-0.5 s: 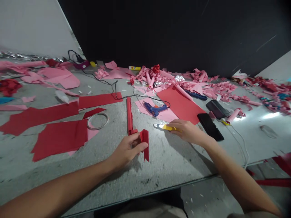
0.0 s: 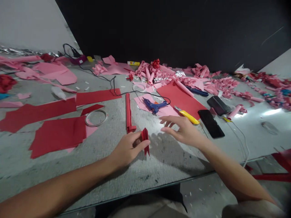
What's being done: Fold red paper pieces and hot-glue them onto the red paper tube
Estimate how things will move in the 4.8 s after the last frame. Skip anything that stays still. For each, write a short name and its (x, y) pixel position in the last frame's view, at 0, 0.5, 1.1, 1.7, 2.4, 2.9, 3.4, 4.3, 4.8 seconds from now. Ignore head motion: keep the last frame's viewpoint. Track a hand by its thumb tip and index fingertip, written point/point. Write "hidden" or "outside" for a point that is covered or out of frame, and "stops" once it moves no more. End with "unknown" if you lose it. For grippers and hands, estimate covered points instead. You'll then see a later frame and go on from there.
small folded red paper piece: (145, 139) (147, 142) (146, 149) (146, 149) (148, 148) (150, 148) (149, 148) (150, 149) (149, 151)
left hand: (148, 141)/(146, 144) (145, 139)/(138, 151) (143, 140)/(139, 144) (144, 141)/(143, 141) (140, 141)/(146, 139) (141, 142)/(147, 140) (143, 142)/(146, 142) (145, 144)/(146, 141) (145, 145)/(146, 143)
right hand: (162, 129)/(159, 121) (153, 132)/(146, 125) (150, 145)/(148, 143) (151, 145)/(149, 145) (153, 142)/(150, 144) (154, 140)/(152, 144) (154, 139)/(152, 143) (154, 142)/(150, 141) (154, 146)/(152, 145)

